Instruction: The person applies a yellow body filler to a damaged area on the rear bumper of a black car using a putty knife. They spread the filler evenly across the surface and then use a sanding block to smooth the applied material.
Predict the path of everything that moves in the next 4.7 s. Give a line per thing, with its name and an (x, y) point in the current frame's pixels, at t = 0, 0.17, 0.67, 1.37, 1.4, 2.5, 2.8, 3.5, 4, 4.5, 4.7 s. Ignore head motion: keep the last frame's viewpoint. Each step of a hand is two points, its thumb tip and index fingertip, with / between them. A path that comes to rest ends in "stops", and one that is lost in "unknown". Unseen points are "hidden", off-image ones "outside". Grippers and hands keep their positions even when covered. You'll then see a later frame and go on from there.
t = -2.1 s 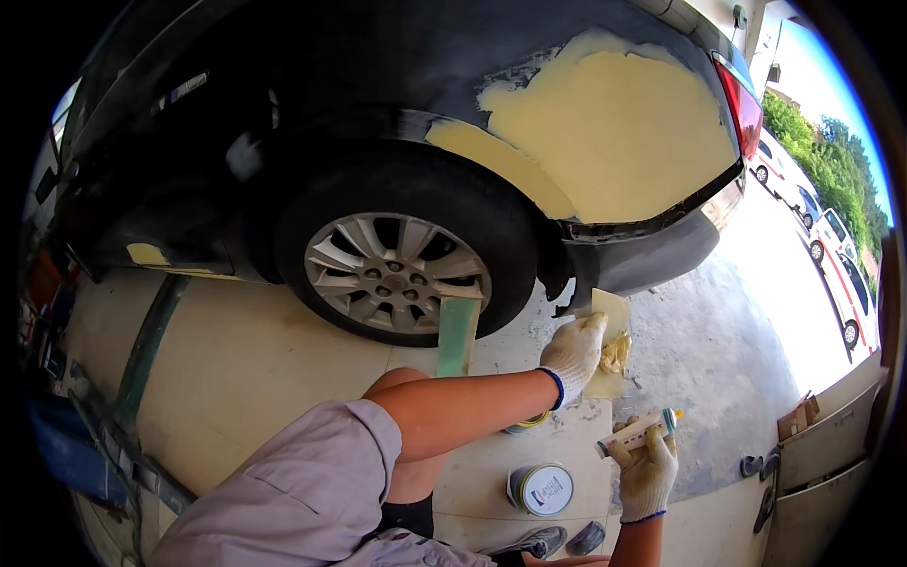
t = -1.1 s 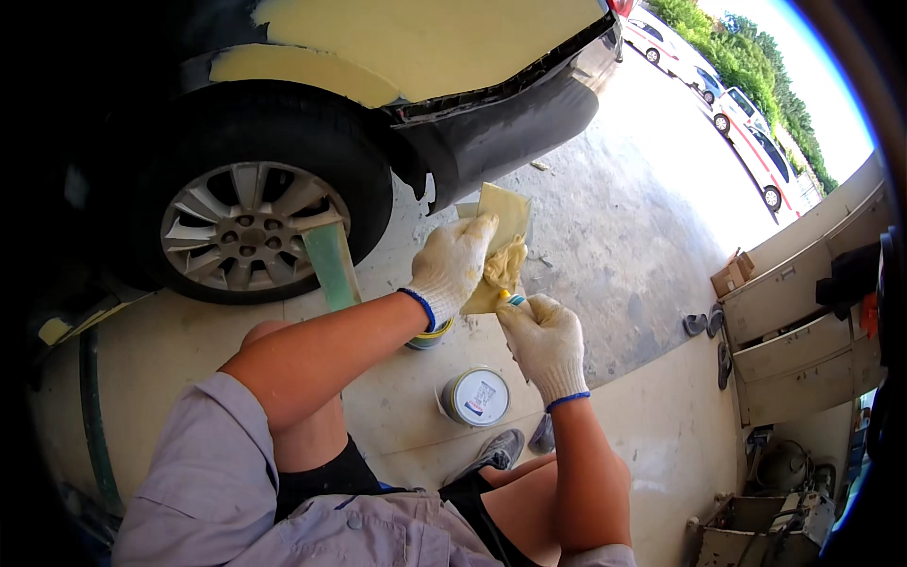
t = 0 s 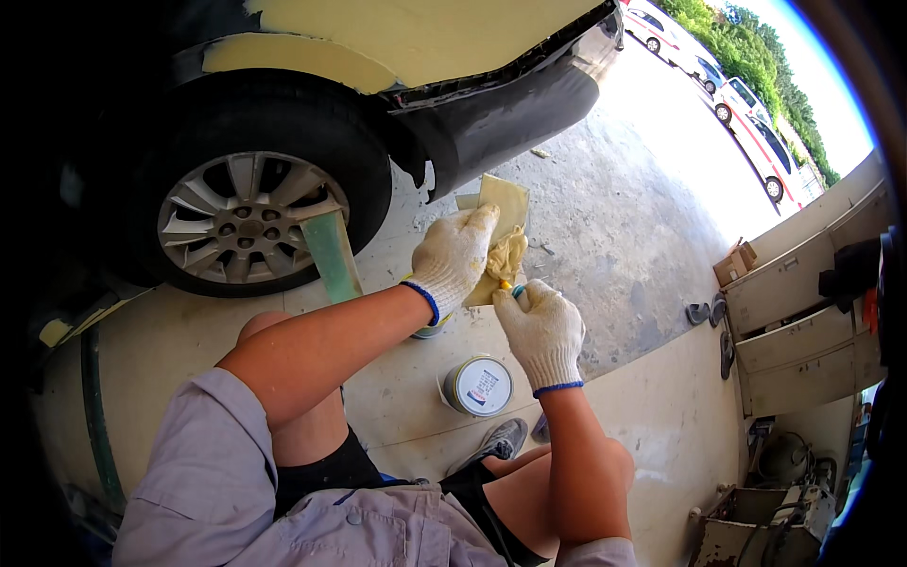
yellowish mixing plate with filler: (500, 242) (500, 241) (499, 232) (478, 209) (480, 212) (504, 237) (494, 229) (430, 222) (446, 216) (424, 213) (420, 212)
white and teal hardener tube: (517, 293) (515, 295) (501, 315) (526, 293) (526, 295) (475, 356) (504, 360) (523, 389) (495, 340) (480, 384) (475, 378)
wide putty knife: (468, 201) (468, 200) (462, 188) (530, 169) (532, 174) (572, 210) (563, 195) (488, 190) (505, 185) (495, 175) (491, 172)
left hand: (488, 207)/(486, 225) (487, 206)/(486, 225) (479, 191)/(492, 203) (452, 167)/(493, 174) (453, 169)/(494, 177) (479, 179)/(517, 195) (470, 176)/(509, 187) (422, 167)/(476, 194) (431, 166)/(461, 189) (404, 151)/(444, 177) (391, 147)/(434, 167)
right hand: (501, 295)/(523, 315) (499, 297)/(522, 316) (482, 322)/(506, 330) (482, 296)/(489, 307) (479, 297)/(488, 305) (487, 306)/(459, 298) (479, 311)/(453, 312) (460, 313)/(426, 326) (433, 347)/(437, 331) (456, 386)/(494, 364) (453, 399)/(486, 365)

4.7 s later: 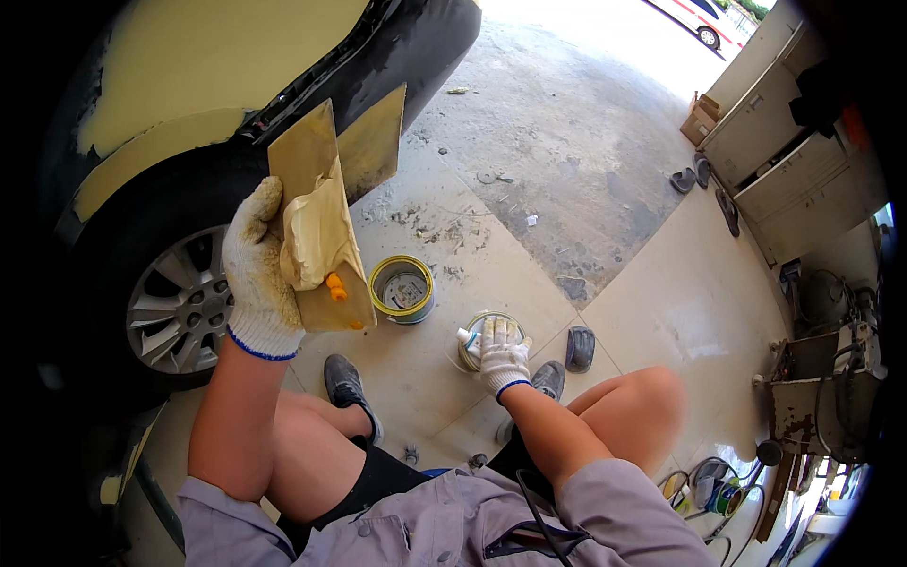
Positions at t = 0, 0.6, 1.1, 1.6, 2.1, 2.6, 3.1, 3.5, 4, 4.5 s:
yellowish mixing plate with filler: (320, 224) (227, 290) (221, 323) (239, 289) (301, 242) (231, 220) (234, 220) (288, 210) (292, 249) (262, 257)
white and teal hardener tube: (478, 342) (507, 244) stops
wide putty knife: (370, 145) (252, 207) (237, 251) (260, 216) (332, 165) (391, 154) (318, 194) (343, 177) (341, 155) (295, 228)
can with white lid: (488, 342) (505, 266) stops
left hand: (260, 181)/(310, 175) (170, 268)/(208, 239) (174, 305)/(199, 278) (192, 270)/(223, 244) (252, 222)/(292, 198) (190, 234)/(211, 209) (236, 255)/(240, 234) (290, 243)/(305, 231) (247, 246)/(274, 220) (221, 250)/(250, 203)
right hand: (472, 367)/(489, 319) (440, 281)/(443, 254) (401, 313)/(406, 302) (403, 330)/(402, 310) (356, 204)/(342, 205) (408, 153)/(392, 145) (337, 190)/(323, 194) (352, 191)/(337, 200) (357, 174)/(343, 160) (330, 236)/(291, 211)

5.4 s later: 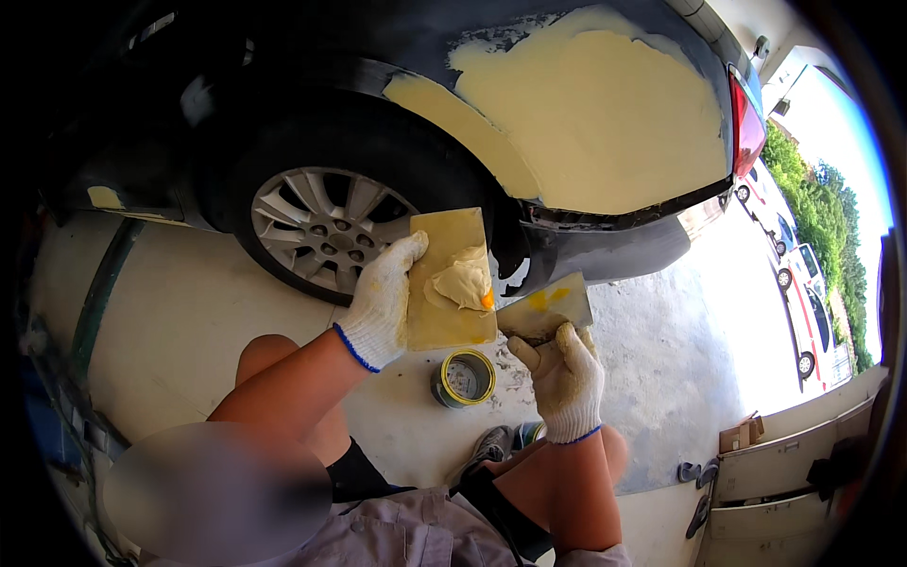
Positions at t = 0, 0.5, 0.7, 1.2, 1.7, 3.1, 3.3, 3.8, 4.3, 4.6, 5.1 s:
yellowish mixing plate with filler: (451, 279) (458, 298) (457, 306) (444, 305) (453, 227) (486, 267) (440, 217) (470, 304) (457, 278) (488, 252) (479, 297)
wide putty knife: (546, 312) (528, 324) (498, 339) (505, 365) (509, 348) (478, 349) (517, 337) (556, 299) (501, 346) (498, 313) (550, 297)
left hand: (423, 239)/(463, 243) (426, 258)/(468, 260) (436, 257)/(468, 267) (439, 260)/(457, 270) (429, 184)/(453, 188) (474, 243)/(482, 251) (406, 168)/(447, 178) (437, 253)/(473, 254) (447, 234)/(466, 241) (485, 236)/(495, 242) (430, 252)/(474, 244)
right hand: (562, 328)/(545, 304) (530, 353)/(527, 313) (524, 373)/(510, 342) (522, 385)/(507, 362) (535, 380)/(517, 344) (509, 381)/(481, 346) (543, 372)/(524, 335) (552, 336)/(547, 309) (528, 369)/(502, 348) (530, 347)/(507, 311) (548, 333)/(559, 288)

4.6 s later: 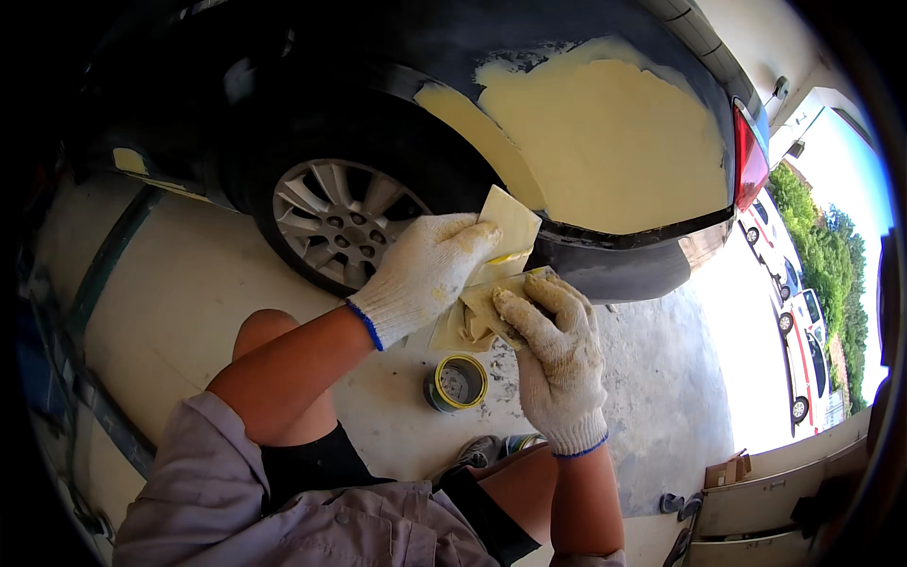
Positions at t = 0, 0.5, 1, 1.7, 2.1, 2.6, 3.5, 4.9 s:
yellowish mixing plate with filler: (496, 248) (483, 292) (452, 284) (490, 250) (454, 251) (473, 277) (466, 198) (491, 252)
wide putty knife: (499, 303) (548, 291) (506, 343) (481, 313) (574, 291) (499, 332) (522, 319) (481, 325)
left hand: (495, 232)/(503, 241) (444, 244)/(485, 243) (444, 236)/(465, 246) (482, 229)/(491, 238) (412, 204)/(454, 203) (455, 232)/(477, 239) (437, 159)/(463, 163) (479, 214)/(492, 221)
right hand: (526, 340)/(507, 301) (543, 326)/(556, 283) (523, 363)/(508, 341) (514, 346)/(491, 311) (549, 324)/(562, 282) (530, 358)/(513, 337) (545, 348)/(536, 310) (493, 358)/(481, 318)

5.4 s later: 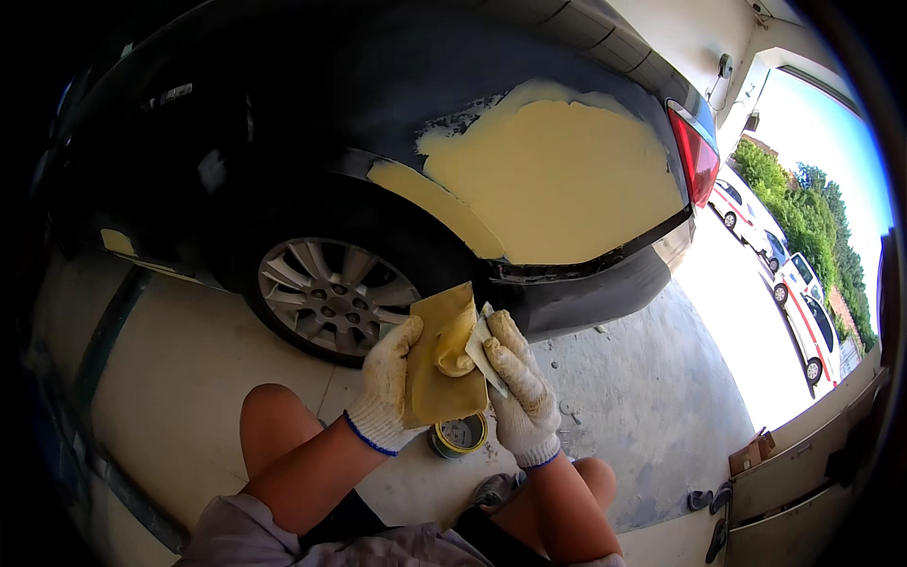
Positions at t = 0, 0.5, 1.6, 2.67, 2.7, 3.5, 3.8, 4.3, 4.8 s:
yellowish mixing plate with filler: (444, 356) (437, 339) (457, 357) (451, 304) (446, 301) (430, 332) (431, 337) (443, 290) (454, 359)
wide putty knife: (485, 349) (508, 346) (503, 346) (451, 377) (451, 379) (465, 386) (458, 389) (455, 381) (521, 351)
left hand: (414, 315)/(455, 305) (414, 297)/(435, 304) (425, 321)/(464, 315) (440, 290)/(450, 295) (430, 281)/(443, 286) (411, 297)/(432, 300) (424, 297)/(441, 304) (415, 253)/(436, 258) (422, 320)/(460, 315)
right hand: (487, 379)/(489, 348) (520, 389)/(494, 367) (503, 374)/(500, 346) (476, 410)/(446, 374) (479, 408)/(450, 374) (494, 400)/(476, 385) (494, 408)/(466, 391) (493, 404)/(461, 371) (529, 372)/(522, 346)

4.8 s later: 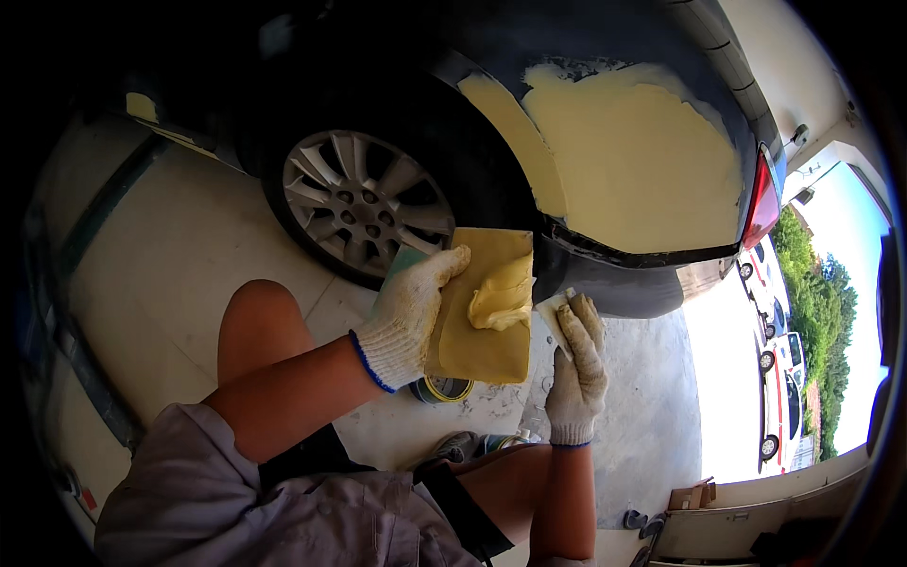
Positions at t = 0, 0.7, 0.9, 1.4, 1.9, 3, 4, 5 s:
yellowish mixing plate with filler: (485, 305) (485, 291) (507, 250) (491, 298) (483, 289) (492, 310) (530, 242) (488, 298)
wide putty knife: (554, 318) (539, 306) (487, 326) (546, 308) (522, 314) (567, 322) (500, 316) (531, 316)
left hand: (464, 253)/(504, 260) (494, 239)/(503, 255) (509, 213)/(516, 228) (466, 250)/(508, 255) (472, 232)/(484, 249) (475, 264)/(509, 274) (535, 209)/(531, 219) (481, 248)/(491, 263)
right hand: (554, 341)/(558, 312) (540, 344)/(535, 311) (516, 358)/(495, 317) (542, 336)/(550, 301) (538, 350)/(533, 320) (561, 343)/(567, 318) (528, 346)/(513, 309) (539, 357)/(526, 327)

